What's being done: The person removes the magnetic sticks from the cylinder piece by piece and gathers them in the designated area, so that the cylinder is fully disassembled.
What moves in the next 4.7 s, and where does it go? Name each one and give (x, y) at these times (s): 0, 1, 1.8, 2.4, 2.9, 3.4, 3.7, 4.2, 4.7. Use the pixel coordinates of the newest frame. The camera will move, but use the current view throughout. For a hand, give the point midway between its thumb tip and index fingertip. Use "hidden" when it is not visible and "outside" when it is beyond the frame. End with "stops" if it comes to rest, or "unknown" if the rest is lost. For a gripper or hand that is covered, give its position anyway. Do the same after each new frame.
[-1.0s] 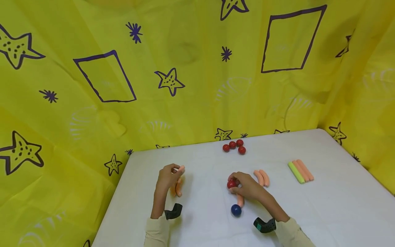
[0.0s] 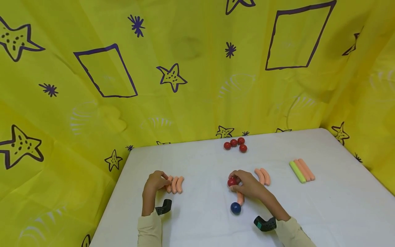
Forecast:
red magnetic ball: (232, 183) (232, 183) (223, 186) (222, 186) (217, 183) (218, 180) (215, 165) (217, 147) (219, 147)
curved peach magnetic stick: (240, 196) (240, 197) (231, 189) stops
blue magnetic ball: (236, 208) (236, 208) (243, 203) stops
left hand: (171, 182) (186, 171) (227, 187) (228, 189) (222, 185) (223, 182) (221, 167) (222, 146) (223, 147)

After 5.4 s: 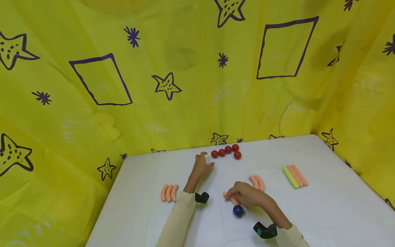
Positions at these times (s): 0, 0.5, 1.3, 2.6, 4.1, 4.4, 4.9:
curved peach magnetic stick: (233, 199) (228, 196) (228, 196) (225, 196) (226, 198) (227, 195) (230, 196)
blue magnetic ball: (238, 211) (218, 199) (218, 197) (216, 192) (206, 165) (207, 158) (207, 154)
left hand: (213, 158) (214, 175) (221, 197) (222, 194) (210, 167) (211, 159) (211, 155)
right hand: (234, 198) (233, 195) (229, 198) (226, 199) (226, 199) (230, 188) (233, 189)

